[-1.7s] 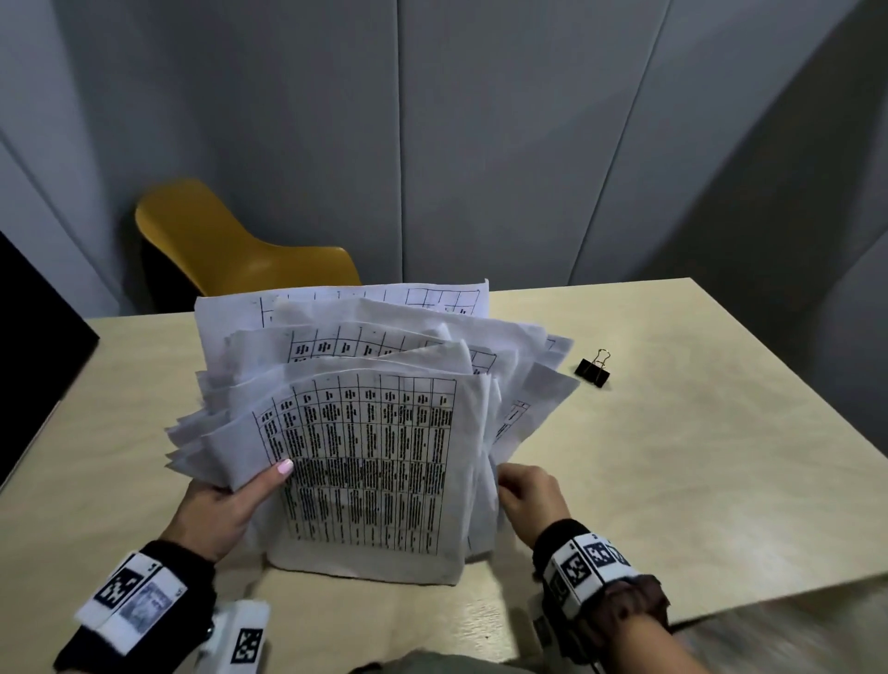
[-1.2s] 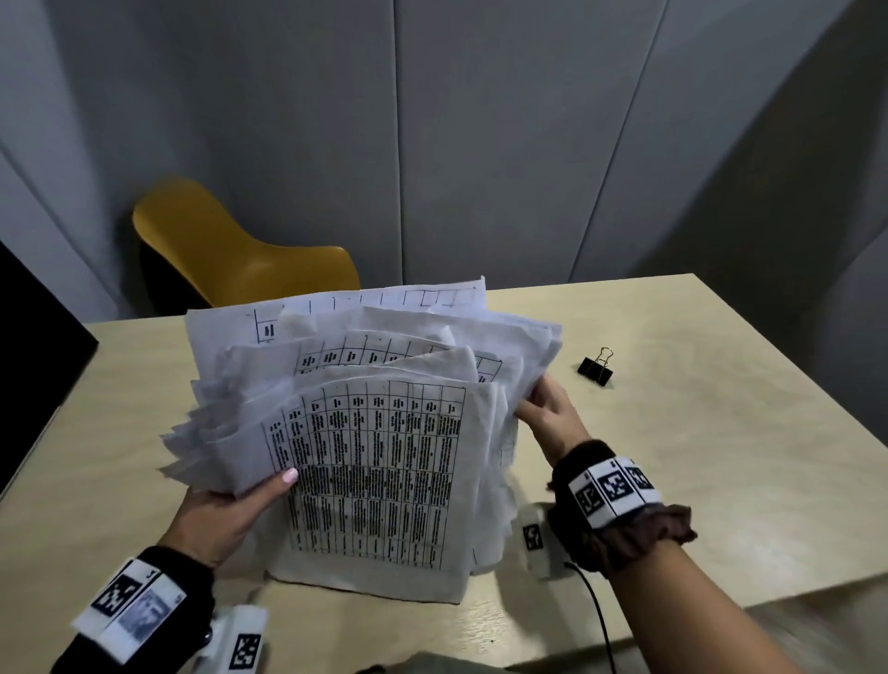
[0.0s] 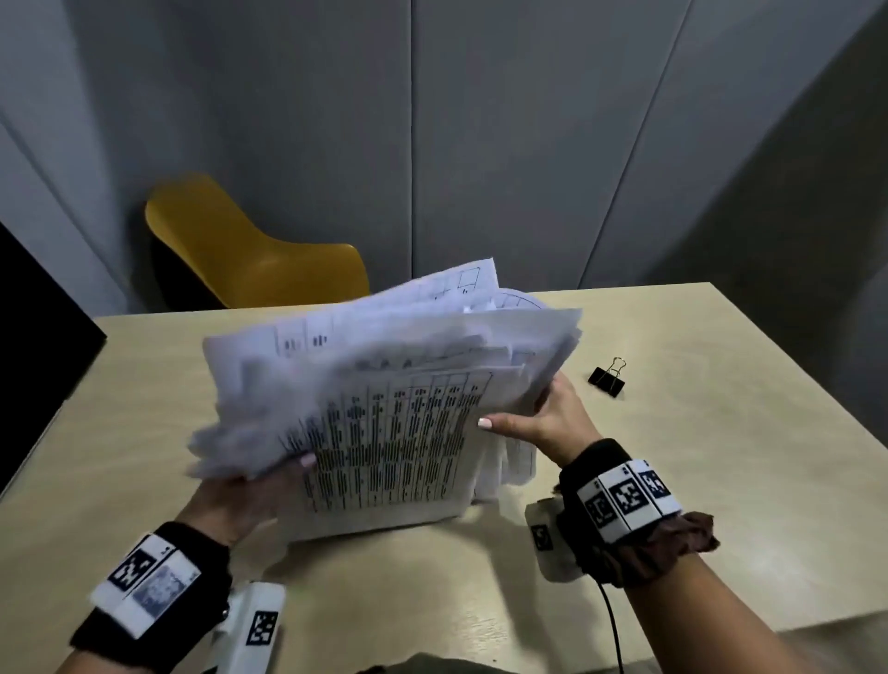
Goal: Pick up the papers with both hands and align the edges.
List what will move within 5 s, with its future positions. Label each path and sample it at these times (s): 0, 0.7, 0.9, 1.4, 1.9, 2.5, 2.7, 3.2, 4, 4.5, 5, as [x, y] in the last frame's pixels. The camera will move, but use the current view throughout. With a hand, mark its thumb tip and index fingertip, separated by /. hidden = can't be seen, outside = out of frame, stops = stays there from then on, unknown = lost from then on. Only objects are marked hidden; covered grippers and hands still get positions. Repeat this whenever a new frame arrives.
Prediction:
stack of printed papers: [386, 410] [399, 407] [395, 417] [397, 419] [406, 420] [419, 416] [424, 424] [427, 429] [411, 427] [420, 446] [430, 448]
left hand: [307, 458]/[297, 430] [330, 491]/[321, 448] [307, 501]/[308, 415] [329, 485]/[316, 441] [344, 456]/[321, 411] [253, 440]/[249, 436] [262, 442]/[252, 443] [255, 438]/[260, 418] [241, 366]/[195, 335] [345, 352]/[316, 213] [378, 308]/[423, 294]
right hand: [484, 425]/[490, 367] [497, 457]/[496, 391] [487, 446]/[492, 366] [471, 446]/[477, 403] [481, 430]/[489, 387] [493, 409]/[500, 370] [500, 412]/[499, 376] [501, 409]/[506, 382] [492, 413]/[498, 379] [491, 403]/[493, 368] [488, 411]/[488, 379]

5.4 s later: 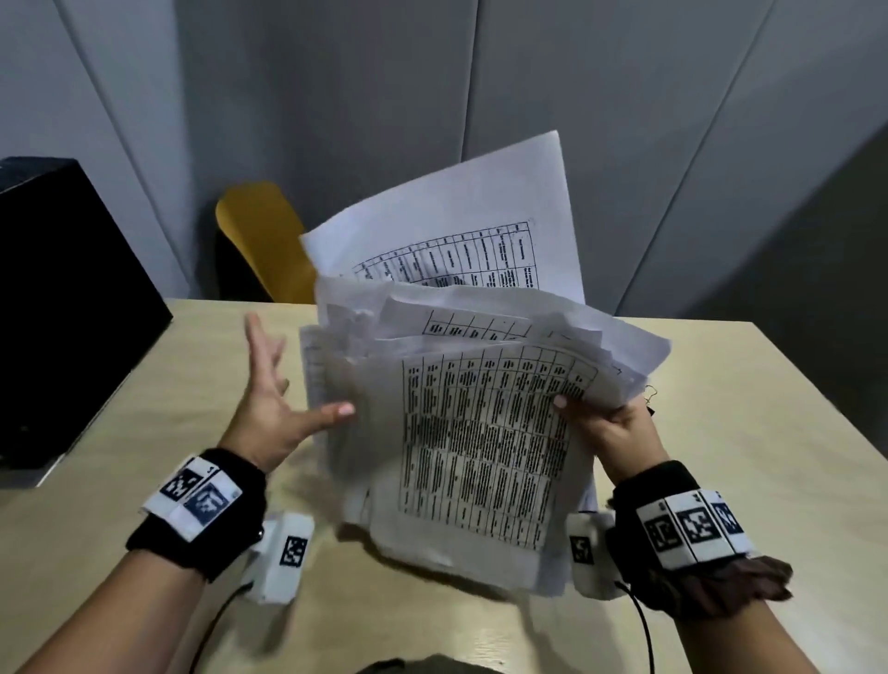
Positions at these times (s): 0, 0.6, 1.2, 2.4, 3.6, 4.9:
stack of printed papers: [465, 396] [457, 381] [440, 367] [447, 372] [455, 385] [466, 387]
left hand: [360, 405]/[260, 305] [357, 463]/[372, 380] [387, 429]/[368, 392] [368, 374]/[376, 348] [381, 394]/[380, 367] [387, 387]/[387, 363]
right hand: [550, 402]/[557, 376] [574, 410]/[552, 379] [519, 424]/[526, 388] [561, 432]/[560, 428] [511, 420]/[524, 386] [605, 264]/[561, 268]

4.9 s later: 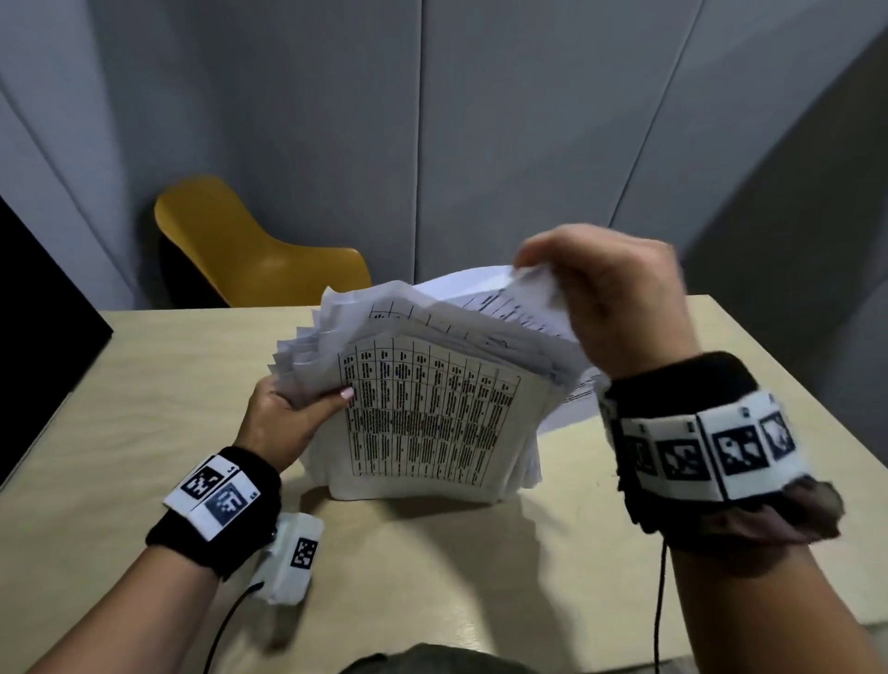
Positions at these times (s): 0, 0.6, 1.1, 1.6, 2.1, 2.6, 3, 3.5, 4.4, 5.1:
stack of printed papers: [430, 389] [412, 399] [426, 419] [420, 402] [413, 422] [408, 390] [418, 396] [410, 411] [403, 408] [403, 418]
left hand: [349, 392]/[346, 368] [324, 385]/[317, 368] [363, 421]/[348, 390] [359, 420]/[340, 375] [348, 435]/[326, 368] [337, 406]/[329, 381] [345, 399]/[319, 359] [335, 397]/[287, 340] [338, 396]/[322, 343] [335, 418]/[256, 332]
right hand: [564, 253]/[520, 259] [590, 296]/[576, 273] [498, 440]/[493, 386] [475, 423]/[498, 378] [462, 448]/[490, 383] [474, 413]/[475, 404] [479, 411]/[496, 384] [480, 395]/[498, 343] [463, 388]/[495, 311] [484, 400]/[558, 313]

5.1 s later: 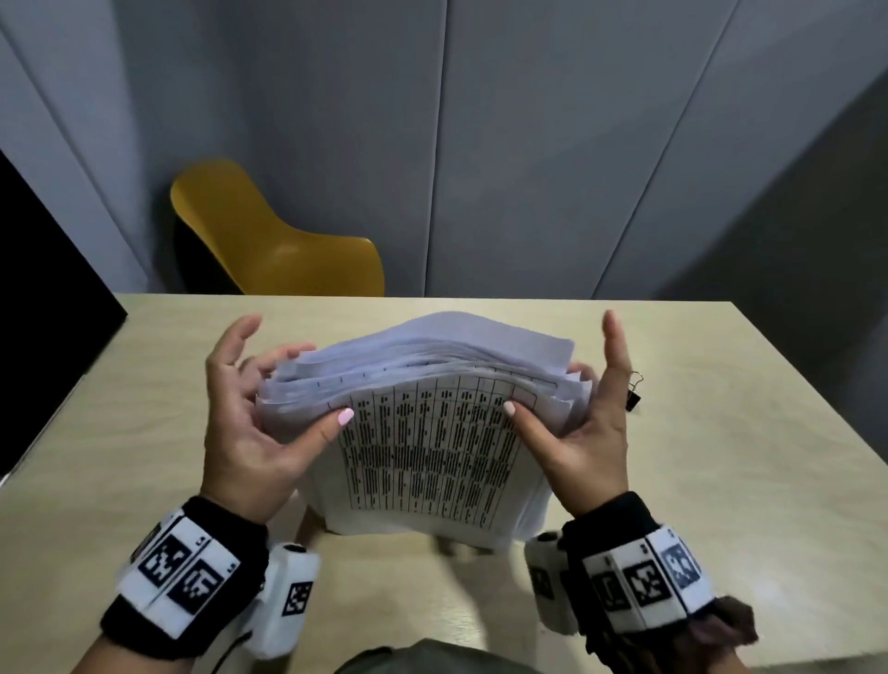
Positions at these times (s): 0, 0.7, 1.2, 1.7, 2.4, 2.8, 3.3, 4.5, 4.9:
stack of printed papers: [426, 424] [429, 405] [426, 417] [423, 416] [426, 421] [422, 416] [413, 426] [426, 423] [422, 420]
left hand: [355, 420]/[279, 329] [384, 428]/[346, 356] [365, 419]/[342, 396] [344, 381]/[331, 328] [340, 391]/[320, 323] [334, 387]/[280, 312] [360, 414]/[317, 338] [309, 375]/[290, 329] [315, 346]/[299, 326]
right hand: [508, 407]/[590, 321] [477, 435]/[495, 382] [481, 430]/[493, 409] [498, 378]/[531, 314] [514, 398]/[545, 330] [516, 402]/[579, 324] [487, 422]/[520, 368] [535, 372]/[544, 347] [544, 340]/[539, 375]

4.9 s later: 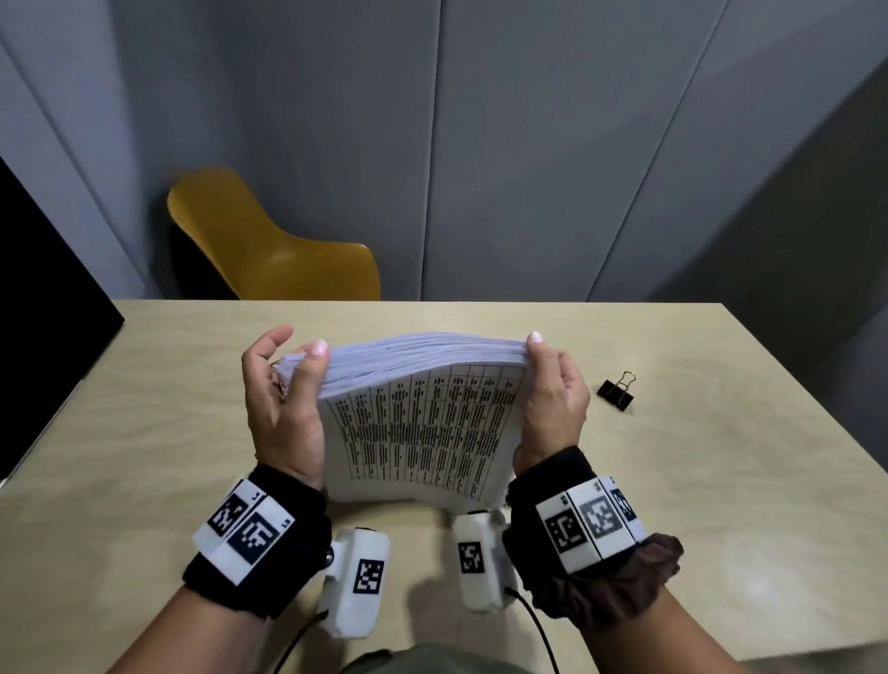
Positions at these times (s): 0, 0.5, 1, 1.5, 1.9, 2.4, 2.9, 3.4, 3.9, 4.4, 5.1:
stack of printed papers: [418, 417] [421, 416] [417, 418] [424, 429] [389, 414] [418, 458] [418, 438] [415, 440] [415, 436] [413, 441] [416, 446]
left hand: [313, 345]/[297, 327] [312, 331]/[305, 327] [360, 398]/[358, 385] [366, 446]/[357, 416] [335, 438]/[337, 429] [303, 471]/[307, 430] [331, 451]/[325, 431] [285, 373]/[292, 389] [292, 376]/[302, 387] [288, 382]/[305, 416] [339, 458]/[322, 425]
right hand: [535, 339]/[530, 372] [534, 341]/[525, 380] [475, 424]/[476, 416] [476, 455]/[479, 441] [486, 464]/[534, 426] [507, 455]/[518, 442] [514, 446]/[513, 431] [546, 370]/[534, 383] [547, 384]/[544, 384] [548, 391]/[535, 421] [503, 441]/[523, 401]

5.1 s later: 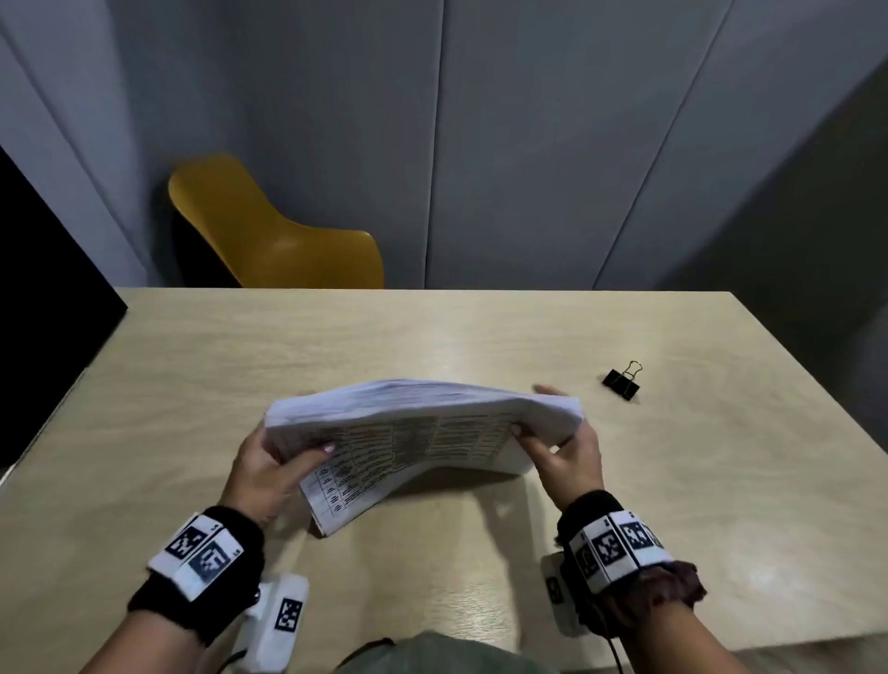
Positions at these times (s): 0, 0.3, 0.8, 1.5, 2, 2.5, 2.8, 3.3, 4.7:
stack of printed papers: [420, 435] [418, 400] [415, 421] [414, 430] [412, 418] [417, 421] [416, 439] [427, 405] [419, 408]
left hand: [343, 447]/[326, 413] [338, 412]/[331, 395] [345, 448]/[342, 425] [298, 418]/[305, 369] [333, 424]/[332, 417] [348, 446]/[344, 437] [341, 443]/[341, 436] [376, 468]/[377, 448] [342, 376]/[302, 317]
right hand: [509, 431]/[528, 390] [507, 416]/[516, 396] [487, 447]/[502, 432] [528, 423]/[519, 373] [499, 427]/[495, 410] [497, 454]/[499, 446] [509, 434]/[542, 397] [513, 419]/[507, 393] [512, 392]/[558, 322]

